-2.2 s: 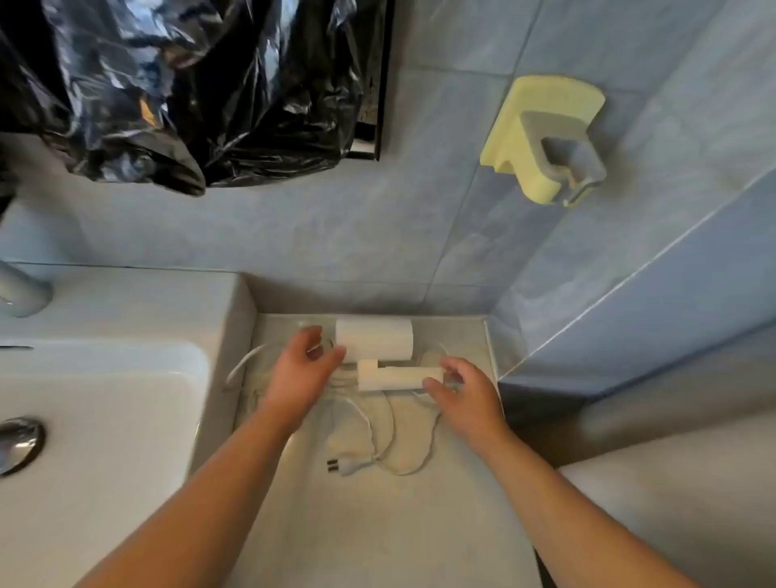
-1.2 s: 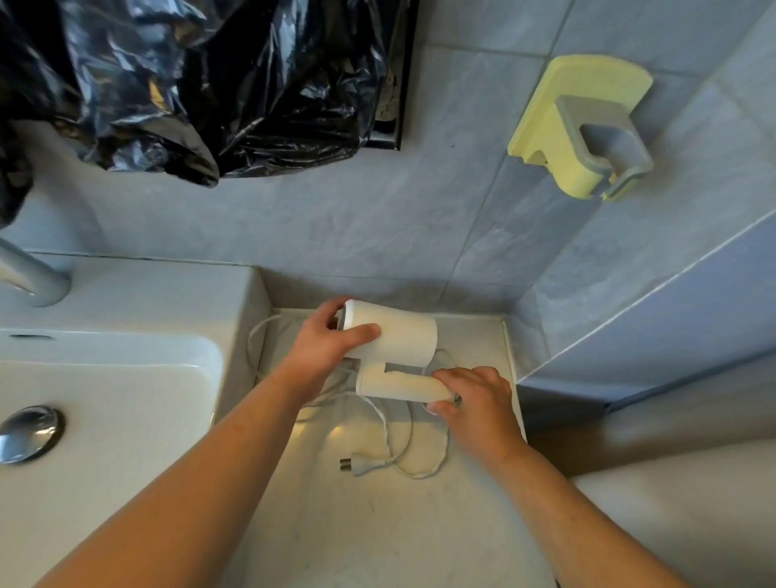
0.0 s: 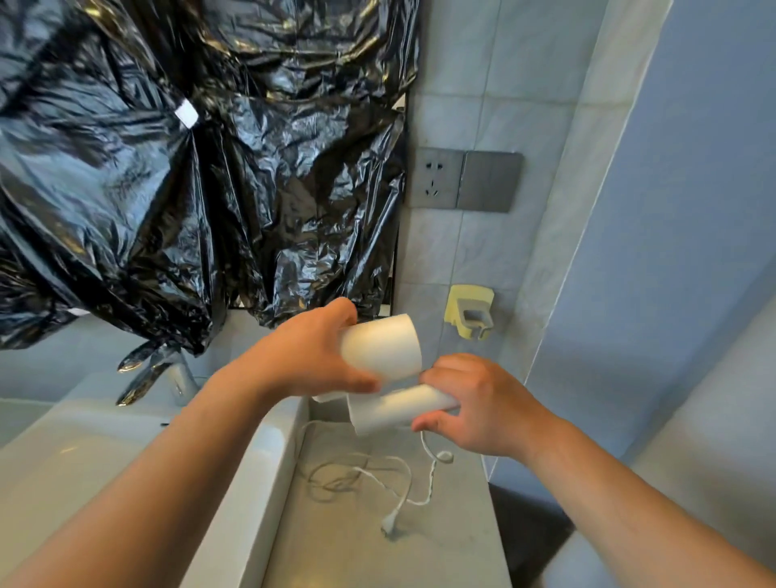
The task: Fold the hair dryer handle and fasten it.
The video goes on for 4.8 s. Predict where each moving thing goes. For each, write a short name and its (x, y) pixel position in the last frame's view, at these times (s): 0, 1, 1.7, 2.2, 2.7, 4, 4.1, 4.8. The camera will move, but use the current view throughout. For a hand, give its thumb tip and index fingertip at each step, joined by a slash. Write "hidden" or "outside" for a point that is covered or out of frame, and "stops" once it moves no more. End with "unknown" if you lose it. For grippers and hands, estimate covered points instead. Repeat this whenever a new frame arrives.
white hair dryer with cord: (386, 373) (378, 318) (369, 323) (352, 320) (377, 367) (419, 435) (420, 438) (395, 504)
left hand: (374, 381)/(356, 333) (385, 322)/(354, 309) (379, 322)/(359, 320) (354, 311)/(333, 312) (372, 361)/(325, 327) (406, 377)/(400, 369) (392, 374)/(345, 340) (386, 510)/(375, 471)
right hand: (407, 421)/(423, 390) (405, 376)/(437, 355) (407, 367)/(440, 349) (456, 326)/(451, 306) (434, 297)/(451, 288) (435, 482)/(448, 409) (440, 483)/(449, 411) (399, 559)/(413, 467)

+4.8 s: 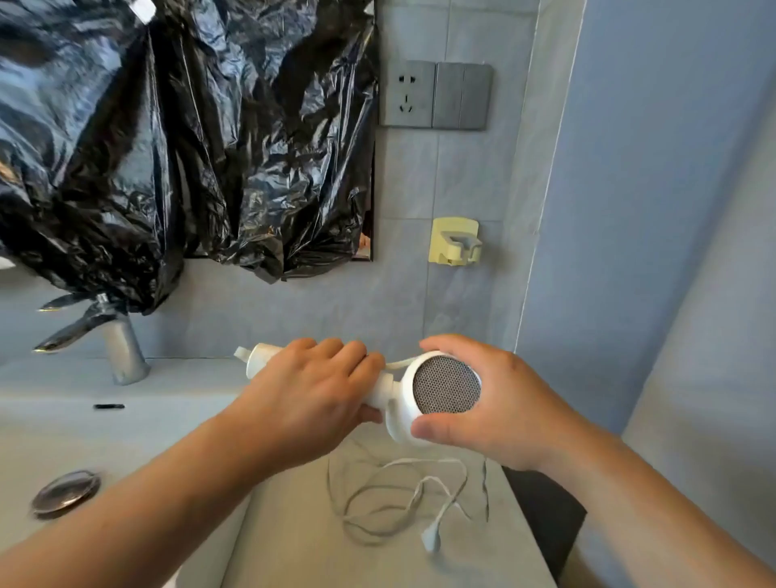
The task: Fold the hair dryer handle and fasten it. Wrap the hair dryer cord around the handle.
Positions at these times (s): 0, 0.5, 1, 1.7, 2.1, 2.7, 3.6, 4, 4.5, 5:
white hair dryer with cord: (394, 392) (385, 469) (392, 498) (282, 586) outside outside outside (200, 580) outside outside
left hand: (383, 409)/(366, 373) (349, 486)/(328, 456) (362, 488)/(314, 482) outside outside outside/(200, 539) outside outside/(209, 576) outside/(145, 540) outside
right hand: (407, 432)/(413, 340) (419, 477)/(438, 405) (422, 570)/outside outside/(339, 488) outside/(314, 508) outside/(295, 554) outside outside outside outside

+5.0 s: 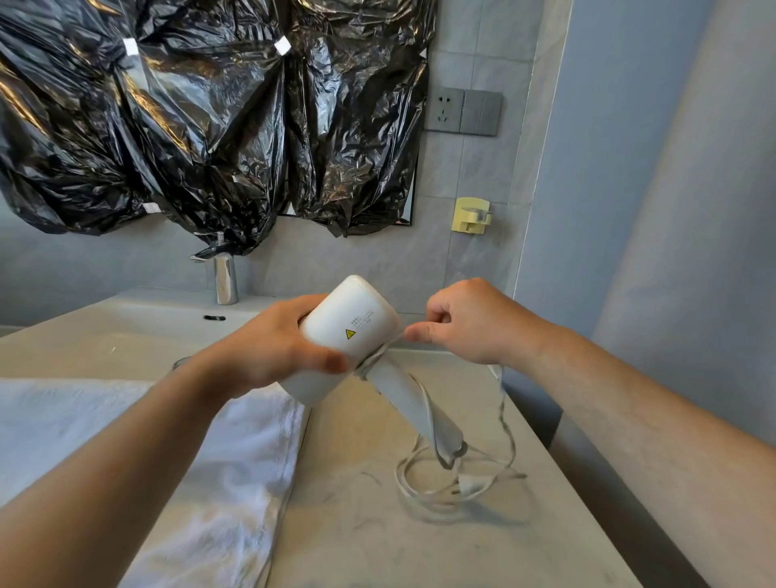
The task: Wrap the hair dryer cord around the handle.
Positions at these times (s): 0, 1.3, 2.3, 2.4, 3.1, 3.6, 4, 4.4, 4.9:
white hair dryer with cord: (364, 354) (344, 296) (370, 324) (373, 324) (368, 317) (352, 283) (343, 303) (353, 316) (367, 336)
left hand: (350, 366)/(364, 322) (346, 325)/(322, 265) (392, 365)/(320, 250) (396, 352)/(319, 246) (366, 338)/(344, 294) (373, 295)/(314, 272) (359, 323)/(304, 271) (363, 336)/(319, 278) (375, 355)/(333, 294)
right hand: (398, 334)/(438, 336) (394, 315)/(400, 329) (382, 287)/(391, 312) (382, 285)/(390, 311) (395, 284)/(390, 297) (372, 336)/(366, 357) (391, 324)/(395, 333) (391, 339)/(379, 347) (378, 330)/(390, 356)

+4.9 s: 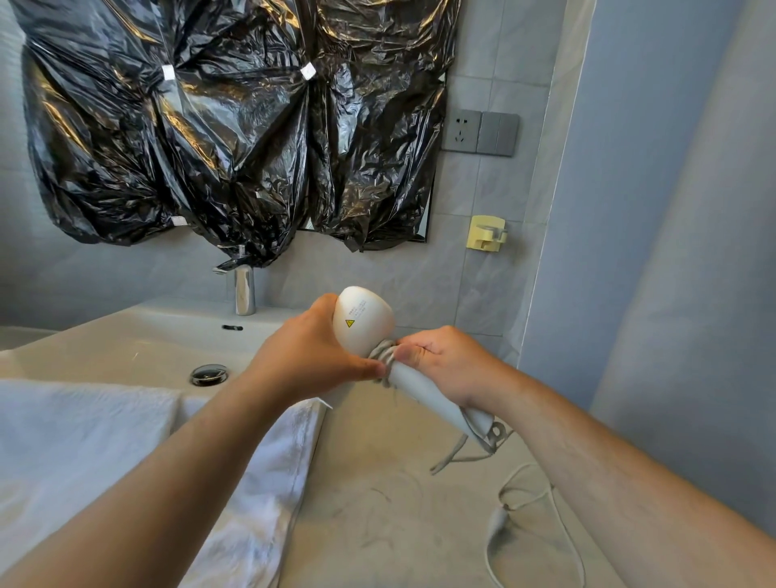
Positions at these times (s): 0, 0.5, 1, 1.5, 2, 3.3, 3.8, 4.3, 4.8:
white hair dryer with cord: (381, 352) (384, 358) (389, 343) (386, 334) (379, 332) (385, 344) (390, 352) (392, 336) (390, 329)
left hand: (389, 371)/(349, 309) (391, 391)/(350, 286) (394, 379)/(360, 304) (403, 355)/(352, 310) (396, 329)/(358, 323) (399, 366)/(340, 269) (405, 386)/(354, 297) (402, 368)/(337, 255) (402, 358)/(340, 247)
right hand: (392, 346)/(403, 372) (393, 348)/(393, 375) (419, 336)/(402, 338) (424, 345)/(420, 342) (397, 335)/(392, 347) (409, 335)/(415, 354) (410, 341)/(412, 357) (423, 324)/(440, 349) (431, 315)/(446, 343)

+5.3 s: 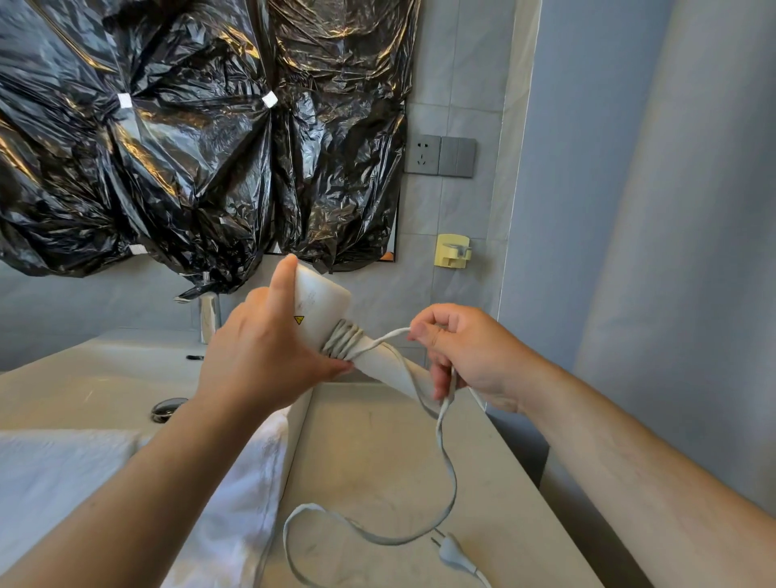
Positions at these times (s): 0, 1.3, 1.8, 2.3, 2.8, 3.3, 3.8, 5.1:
white hair dryer with cord: (344, 337) (347, 322) (331, 319) (346, 329) (366, 346) (380, 359) (382, 348) (370, 361)
left hand: (356, 370)/(292, 254) (353, 330)/(315, 314) (357, 335)/(253, 269) (370, 354)/(282, 257) (394, 387)/(313, 266) (405, 393)/(339, 271) (417, 378)/(319, 262) (354, 363)/(336, 332)
right hand: (413, 327)/(410, 345) (383, 342)/(375, 361) (378, 363)/(378, 356) (389, 343)/(379, 339) (398, 332)/(411, 352) (411, 342)/(424, 366) (416, 346)/(419, 358) (409, 346)/(413, 349)

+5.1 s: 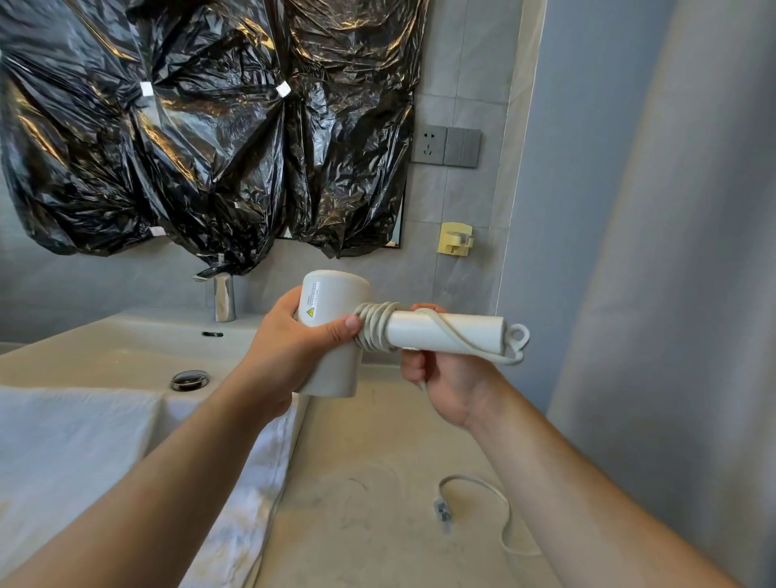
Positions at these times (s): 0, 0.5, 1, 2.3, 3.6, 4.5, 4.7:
white hair dryer with cord: (373, 327) (356, 317) (355, 342) (355, 463) (375, 476) stops
left hand: (360, 325)/(344, 302) (351, 314)/(312, 299) (366, 357)/(322, 290) (356, 459)/(301, 429) (375, 483)/(331, 409) (400, 496)/(315, 384) (399, 492)/(323, 389)
right hand: (409, 316)/(412, 317) (387, 353)/(377, 345) (398, 371)/(385, 366) (396, 524)/(385, 536) (398, 487)/(391, 467) (420, 462)/(413, 463) (419, 464)/(414, 469)

